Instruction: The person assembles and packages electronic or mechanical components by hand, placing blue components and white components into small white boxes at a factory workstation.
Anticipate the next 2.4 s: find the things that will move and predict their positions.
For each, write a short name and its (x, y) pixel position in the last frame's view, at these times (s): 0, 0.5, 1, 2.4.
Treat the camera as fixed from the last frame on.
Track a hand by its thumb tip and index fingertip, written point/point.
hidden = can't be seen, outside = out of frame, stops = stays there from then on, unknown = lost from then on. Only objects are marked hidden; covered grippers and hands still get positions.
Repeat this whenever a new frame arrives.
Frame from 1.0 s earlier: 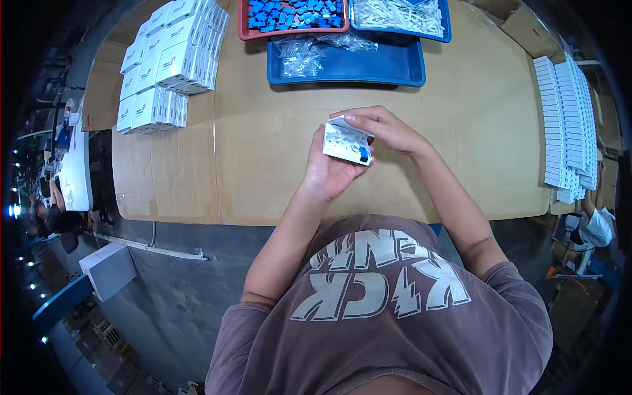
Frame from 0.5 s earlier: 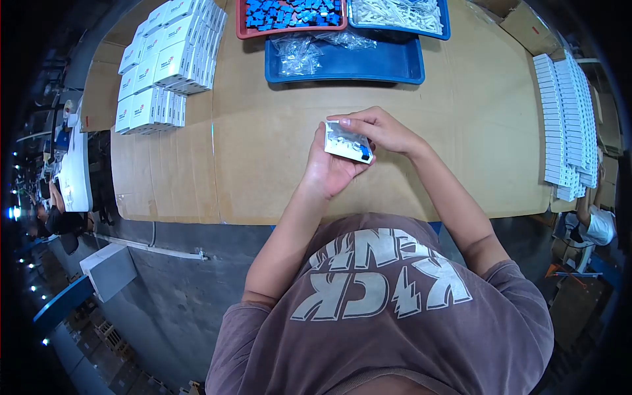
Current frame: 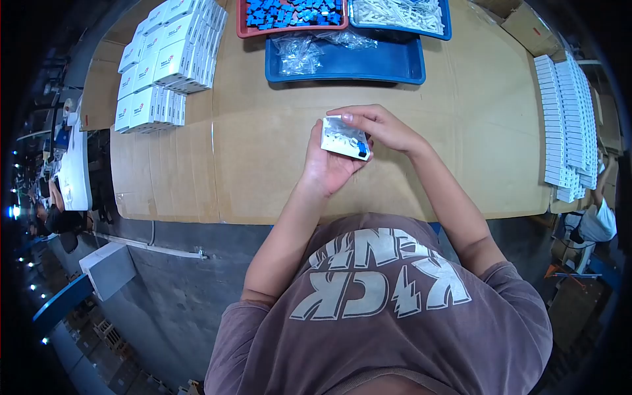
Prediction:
small white cardboard box: (346, 138) (349, 141) (348, 144) (358, 132)
left hand: (317, 119)/(353, 118) (323, 119)/(354, 119) (328, 125)/(357, 127) (351, 132)/(353, 112)
right hand: (343, 118)/(330, 117) (342, 124)/(330, 121) (341, 124)/(335, 133) (375, 114)/(363, 102)

